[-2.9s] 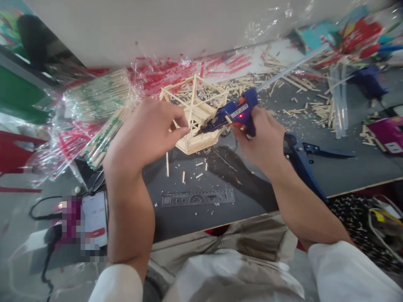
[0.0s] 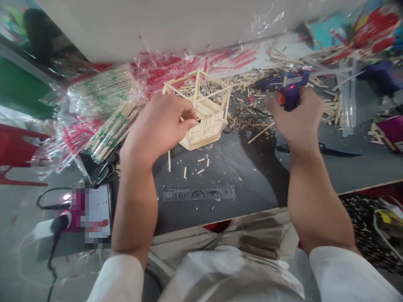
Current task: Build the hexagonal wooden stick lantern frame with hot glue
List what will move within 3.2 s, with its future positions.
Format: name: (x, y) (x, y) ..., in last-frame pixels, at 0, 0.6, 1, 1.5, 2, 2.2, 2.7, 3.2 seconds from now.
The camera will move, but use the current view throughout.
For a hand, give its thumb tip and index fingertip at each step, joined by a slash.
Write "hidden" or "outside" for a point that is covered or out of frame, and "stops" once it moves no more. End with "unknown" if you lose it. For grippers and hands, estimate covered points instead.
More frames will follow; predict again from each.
blue hot glue gun with orange trigger: hidden (280, 87) (278, 87) (278, 86) (280, 85) (283, 82) (268, 91) (265, 93)
left hand: (193, 122)/(193, 127) (198, 128)/(194, 131) (198, 129)/(192, 135) (194, 128)/(190, 136) (182, 116)/(178, 122) (170, 103)/(170, 122) (170, 112)/(172, 124) (175, 124)/(170, 127)

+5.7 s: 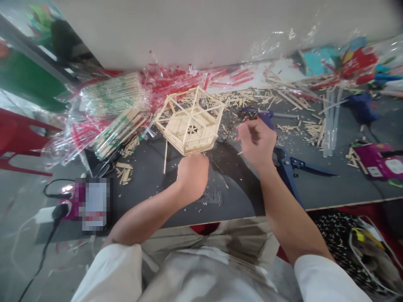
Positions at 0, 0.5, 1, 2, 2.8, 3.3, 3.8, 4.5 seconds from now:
short wooden stick piece: hidden hidden hidden (217, 140) (217, 130) (213, 130) (210, 130) (210, 130)

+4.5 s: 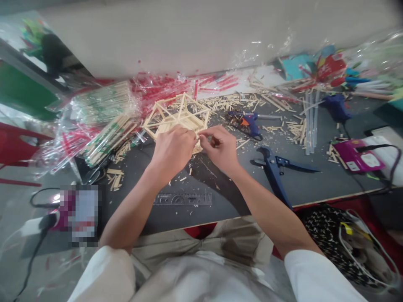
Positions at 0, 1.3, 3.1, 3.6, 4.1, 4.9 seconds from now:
blue hot glue gun with orange trigger: (247, 122) (247, 122) (247, 122) (247, 122) (253, 116) (261, 109)
left hand: (190, 140)/(190, 144) (191, 141)/(191, 145) (151, 146)/(152, 153) (152, 131)/(154, 135) (162, 142)/(158, 148) (174, 146)/(175, 135)
right hand: (201, 138)/(198, 138) (202, 136)/(198, 137) (210, 136)/(198, 137) (201, 150)/(188, 150) unknown

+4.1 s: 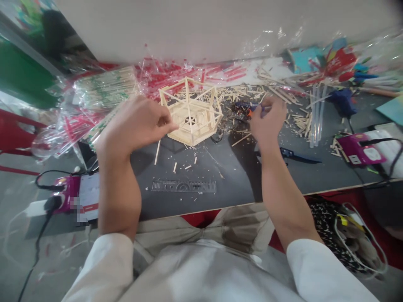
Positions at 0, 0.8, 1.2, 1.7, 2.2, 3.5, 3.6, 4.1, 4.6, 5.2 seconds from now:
blue hot glue gun with orange trigger: (262, 106) (268, 100) (266, 101) (262, 97) (265, 96) (229, 111) stops
left hand: (171, 124)/(166, 132) (183, 130)/(182, 120) (190, 142)/(186, 132) (197, 142)/(181, 141) (197, 135)/(188, 148) (223, 201)/(214, 196) (222, 191)/(211, 186) (218, 176)/(208, 178) (210, 165)/(196, 173) (152, 165)/(164, 156)

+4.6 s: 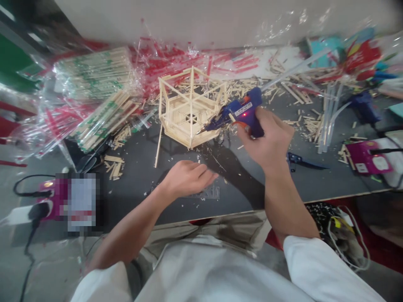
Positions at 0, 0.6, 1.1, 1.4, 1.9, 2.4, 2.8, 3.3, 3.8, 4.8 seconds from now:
blue hot glue gun with orange trigger: (241, 110) (239, 111) (271, 99) (257, 112) (261, 116) stops
short wooden stick piece: (190, 172) (190, 172) (190, 172) (190, 172) (190, 173) (194, 172) (206, 167) (201, 161) (213, 136) (199, 131)
left hand: (217, 174)/(200, 181) (151, 170)/(164, 159) (176, 174)/(177, 174) (188, 172)/(187, 174) (185, 172)/(186, 174) (182, 174)/(189, 177) (199, 168)/(199, 168) (200, 164)/(198, 166) (194, 156)/(193, 156) (201, 161)/(201, 156)
right hand: (239, 126)/(244, 112) (240, 126)/(243, 110) (258, 117)/(267, 106) (251, 124)/(261, 115) (256, 120)/(260, 112) (258, 117)/(253, 114) (212, 171)/(211, 168) (204, 163)/(201, 163) (213, 139)/(209, 141) (200, 134)/(200, 136)

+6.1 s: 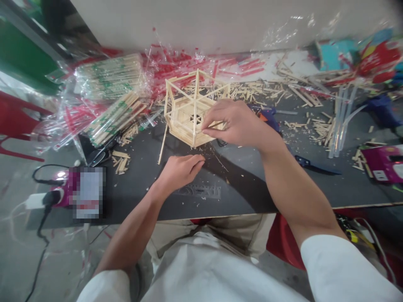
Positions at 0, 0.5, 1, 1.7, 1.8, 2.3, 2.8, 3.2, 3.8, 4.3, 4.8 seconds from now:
left hand: (201, 162)/(202, 162) (202, 164)/(203, 163) (202, 165)/(203, 164) (202, 164)/(203, 163) (203, 166)/(204, 164) (195, 156)/(197, 152) (194, 156)/(196, 153) (195, 153)/(194, 150) (194, 141)/(193, 136) (187, 141)/(187, 137) (185, 142)/(185, 138)
right hand: (202, 131)/(203, 135) (201, 131)/(203, 135) (202, 130)/(202, 136) (205, 139)/(204, 121) (208, 140)/(211, 120) (198, 138)/(208, 122) (198, 132)/(206, 123) (217, 129)/(211, 121) (257, 109)/(249, 107) (281, 106)/(270, 109) (275, 114)/(271, 108)

